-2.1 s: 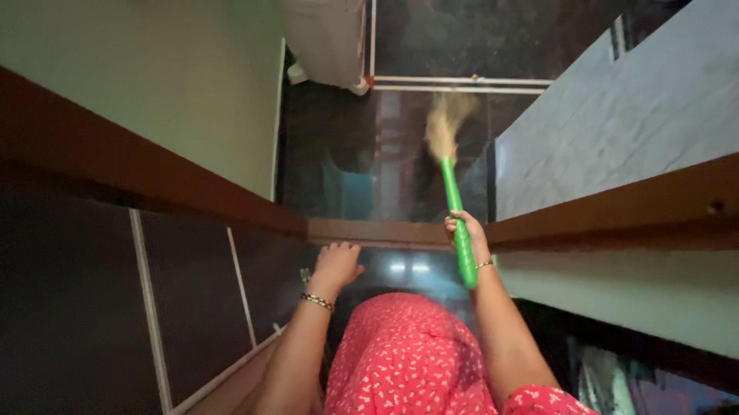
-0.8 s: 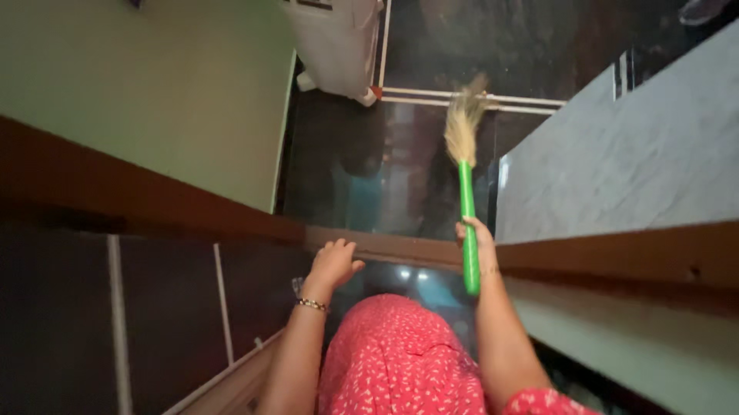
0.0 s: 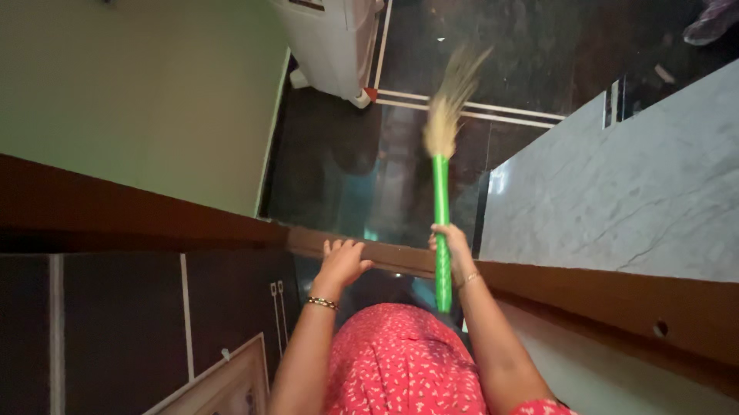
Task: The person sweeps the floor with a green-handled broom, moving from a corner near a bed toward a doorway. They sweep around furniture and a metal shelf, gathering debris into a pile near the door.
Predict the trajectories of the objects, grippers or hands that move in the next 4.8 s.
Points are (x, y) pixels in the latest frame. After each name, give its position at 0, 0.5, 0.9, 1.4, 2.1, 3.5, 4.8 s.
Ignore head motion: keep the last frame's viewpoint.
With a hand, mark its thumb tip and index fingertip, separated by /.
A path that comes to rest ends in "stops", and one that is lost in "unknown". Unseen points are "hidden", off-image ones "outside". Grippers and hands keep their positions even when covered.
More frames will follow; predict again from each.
green-handled grass broom: (440, 180) (412, 213) (400, 202) (332, 213) (310, 165) (402, 191) (413, 188)
left hand: (371, 264)/(362, 246) (357, 266)/(347, 249) (342, 264)/(330, 249) (312, 253)/(302, 241) (279, 233)/(271, 218) (336, 249)/(326, 236) (318, 225)/(312, 210)
right hand: (433, 226)/(437, 226) (430, 254)/(432, 250) (401, 246)/(401, 243) (362, 236)/(364, 240) (317, 190)/(315, 196) (412, 234)/(414, 229) (392, 224)/(391, 229)

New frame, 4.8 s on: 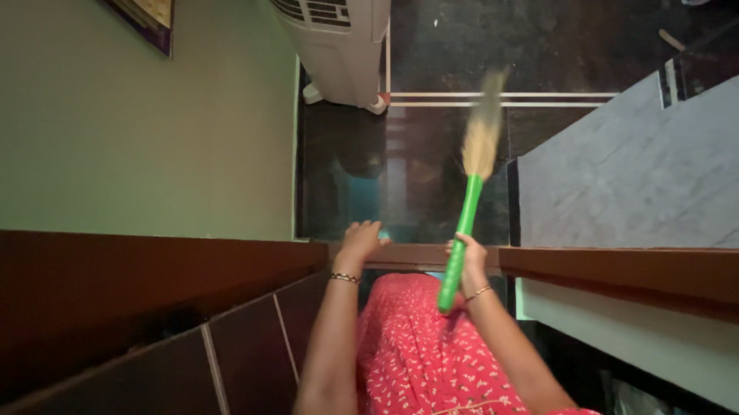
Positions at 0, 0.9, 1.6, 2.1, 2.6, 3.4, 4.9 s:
green-handled grass broom: (473, 191) (460, 178) (445, 165) (462, 173) (486, 148) (500, 94) (483, 41)
left hand: (388, 242)/(377, 228) (372, 240)/(362, 224) (363, 237)/(354, 220) (380, 225)/(372, 208) (411, 181)/(403, 166) (449, 124)/(444, 114) (425, 36)/(416, 30)
right hand: (458, 229)/(456, 234) (441, 223)/(443, 227) (430, 208)/(432, 213) (449, 194)/(453, 199) (463, 160)/(463, 165) (492, 127)/(494, 135) (485, 80)/(489, 79)

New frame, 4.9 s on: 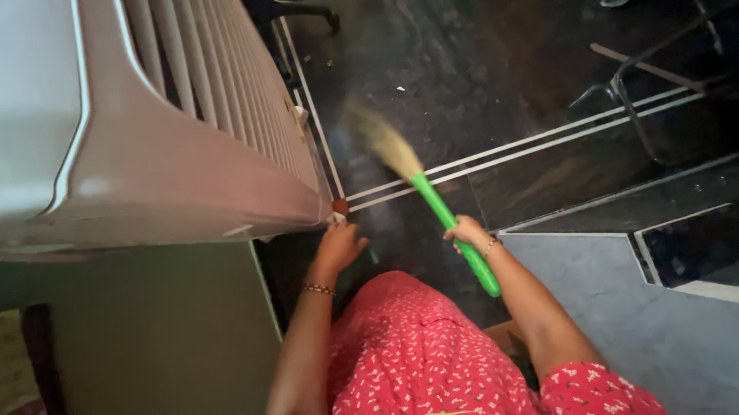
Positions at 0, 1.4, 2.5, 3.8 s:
green-handled grass broom: (426, 191) (448, 234) (418, 192) (595, 166)
left hand: (365, 241)/(353, 233) (337, 202)/(334, 194) (339, 215)/(331, 202) (444, 181)/(438, 165)
right hand: (442, 238)/(446, 229) (416, 246)/(410, 252) (409, 235)/(403, 244) (561, 181)/(561, 187)

